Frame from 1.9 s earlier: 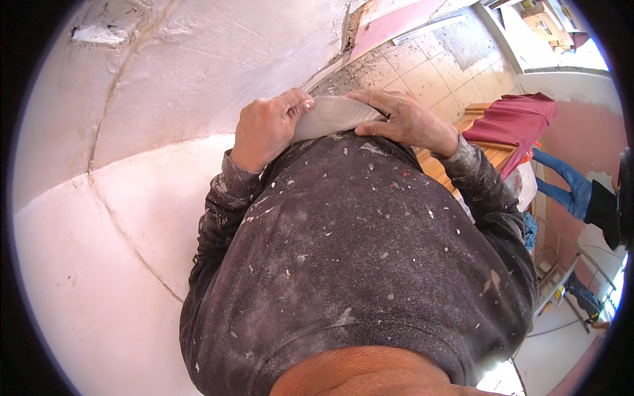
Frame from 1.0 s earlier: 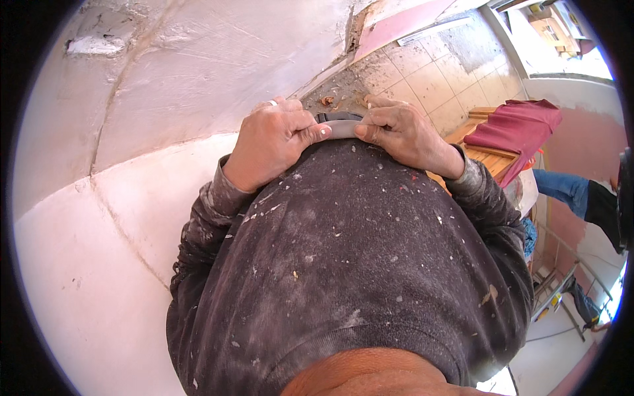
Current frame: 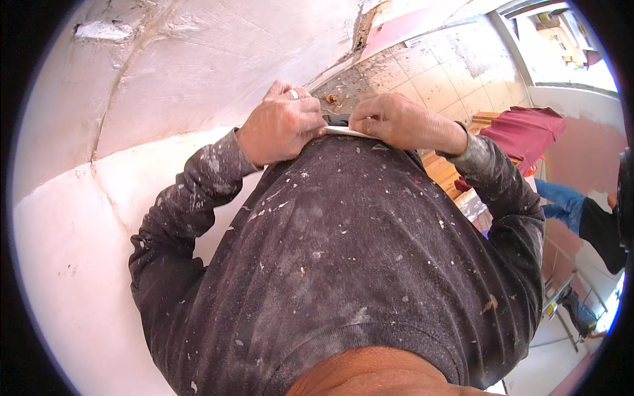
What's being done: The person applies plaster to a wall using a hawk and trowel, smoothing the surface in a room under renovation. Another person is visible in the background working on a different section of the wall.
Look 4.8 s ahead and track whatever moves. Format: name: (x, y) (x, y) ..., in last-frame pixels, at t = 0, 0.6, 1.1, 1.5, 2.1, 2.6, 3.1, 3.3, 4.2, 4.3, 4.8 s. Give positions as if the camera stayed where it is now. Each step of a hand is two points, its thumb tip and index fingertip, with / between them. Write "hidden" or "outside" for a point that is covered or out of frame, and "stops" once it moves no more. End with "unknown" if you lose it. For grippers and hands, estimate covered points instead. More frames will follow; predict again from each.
folded white paper sheet: (340, 131) (337, 97) (350, 98) (336, 85) (334, 82) (330, 82) (323, 62) (313, 46) (164, 16) (139, 22) (224, 42)
left hand: (322, 132)/(320, 127) (313, 50)/(302, 44) (300, 70)/(313, 41) (308, 64)/(314, 35) (317, 47)/(311, 25) (285, 44)/(302, 19) (306, 46)/(316, 37) (303, 37)/(318, 34) (131, 31)/(106, 26) (109, 47)/(80, 50) (184, 44)/(187, 29)
right hand: (355, 131)/(356, 128) (342, 89)/(342, 98) (342, 73)/(338, 84) (325, 57)/(321, 63) (322, 47)/(310, 59) (317, 44)/(308, 61) (317, 37)/(313, 42) (317, 36)/(318, 37) (174, 8)/(184, 13) (152, 13)/(160, 17) (181, 23)/(188, 34)

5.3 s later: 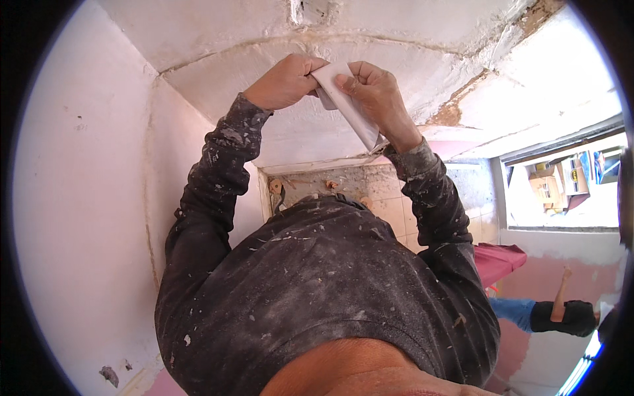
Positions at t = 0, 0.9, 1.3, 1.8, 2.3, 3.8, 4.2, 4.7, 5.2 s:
folded white paper sheet: (344, 99) (343, 85) (328, 99) (339, 89) (332, 67) (319, 8) (310, 1) outside outside
left hand: (324, 80)/(336, 76) (329, 40)/(325, 55) (332, 44)/(327, 68) (340, 57)/(351, 59) (323, 60)/(333, 48) (313, 22)/(301, 18) (306, 12)/outside (303, 16)/outside (301, 5)/outside
right hand: (341, 76)/(337, 76) (333, 91)/(349, 76) (331, 117)/(338, 108) (332, 101)/(339, 90) (337, 70)/(346, 58) outside outside (335, 18)/outside (314, 3)/outside

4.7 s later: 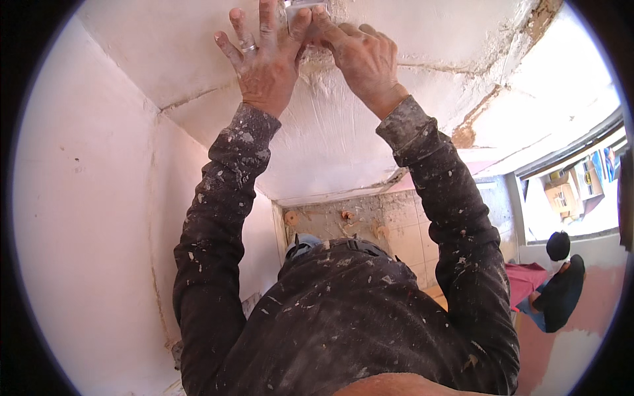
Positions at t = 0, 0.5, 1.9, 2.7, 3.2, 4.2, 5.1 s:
left hand: (302, 44)/(315, 13) (298, 32)/outside (303, 6)/outside (294, 32)/(231, 3) (291, 10)/outside (297, 28)/(222, 2) (303, 22)/outside
right hand: (335, 44)/(319, 13) (311, 29)/outside outside (307, 31)/outside (305, 6)/outside (315, 33)/outside (299, 4)/outside

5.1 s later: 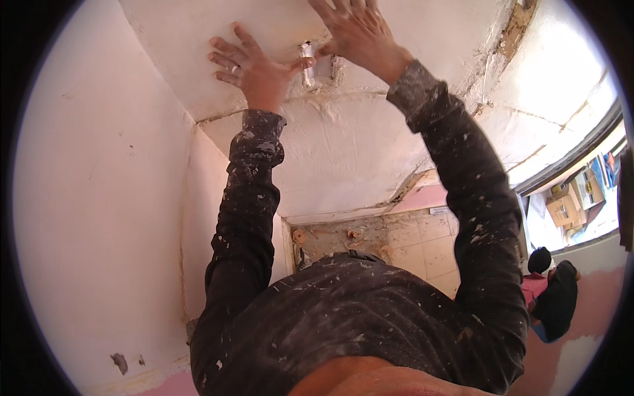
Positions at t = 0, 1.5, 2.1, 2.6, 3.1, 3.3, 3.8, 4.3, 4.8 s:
left hand: (317, 61)/(235, 27) (300, 73)/(245, 48) (304, 81)/(245, 53) (304, 95)/(255, 64) (296, 100)/(256, 70) (293, 104)/(255, 75) (315, 145)/(312, 142) (402, 198)/(407, 193) (436, 316)/(432, 315)
right hand: (314, 48)/outside (336, 72)/(399, 43) (340, 89)/(393, 50) (343, 73)/(401, 31) (335, 67)/(379, 21) (342, 69)/(386, 25) (356, 115)/(359, 114) (440, 246)/(459, 241) (406, 348)/(396, 336)

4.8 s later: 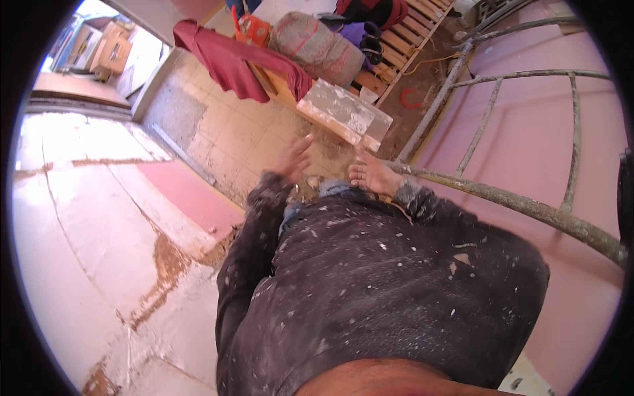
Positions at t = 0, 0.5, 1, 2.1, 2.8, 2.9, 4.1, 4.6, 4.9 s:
plaster-smeared wide steel scraper with wooden grip: (337, 109) (342, 115) (187, 67) (162, 17) (190, 12) (185, 19) (196, 12) stops
darker wide steel scraper with wooden grip: (377, 127) (383, 125) (339, 44) outside outside outside (309, 5) stops
left hand: (305, 143)/(304, 138) (336, 116)/(341, 122) (175, 73)/(190, 65) (162, 22)/(171, 19) (188, 20)/(193, 21) (181, 25)/(187, 27) (189, 16)/(194, 19) (192, 13)/(197, 17) (194, 12)/(199, 17)
right hand: (360, 146)/(354, 160) (387, 139)/(381, 137) (378, 42)/(372, 39) outside (288, 6)/(296, 1) (296, 9)/(303, 6) (314, 16)/(317, 15) stops

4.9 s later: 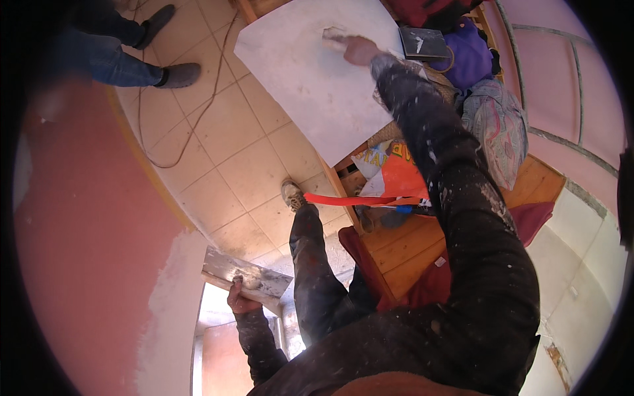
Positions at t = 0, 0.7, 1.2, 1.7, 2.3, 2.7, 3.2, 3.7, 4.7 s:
plaster-smeared wide steel scraper with wooden grip: (246, 279) (246, 238) (277, 111) (250, 135) (251, 216) (256, 237) (251, 249) (252, 260) (278, 363)
darker wide steel scraper with wooden grip: (339, 39) (330, 55) (330, 97) (376, 38) (342, 40) (354, 30) (364, 29) (357, 35) (451, 89)
left hand: (236, 284)/(238, 265) (232, 245)/(237, 227) (259, 100)/(273, 93) (225, 138)/(236, 126) (229, 221)/(233, 206) (231, 243)/(240, 228) (233, 257)/(233, 237) (233, 270)/(234, 247) (253, 387)/(251, 353)
right hand: (351, 53)/(332, 41) (337, 63)/(319, 53) (348, 121)/(310, 104) (364, 53)/(347, 38) (350, 43)/(337, 36) (351, 42)/(338, 35) (357, 37)/(345, 32) (354, 35)/(343, 33) (452, 102)/(444, 68)

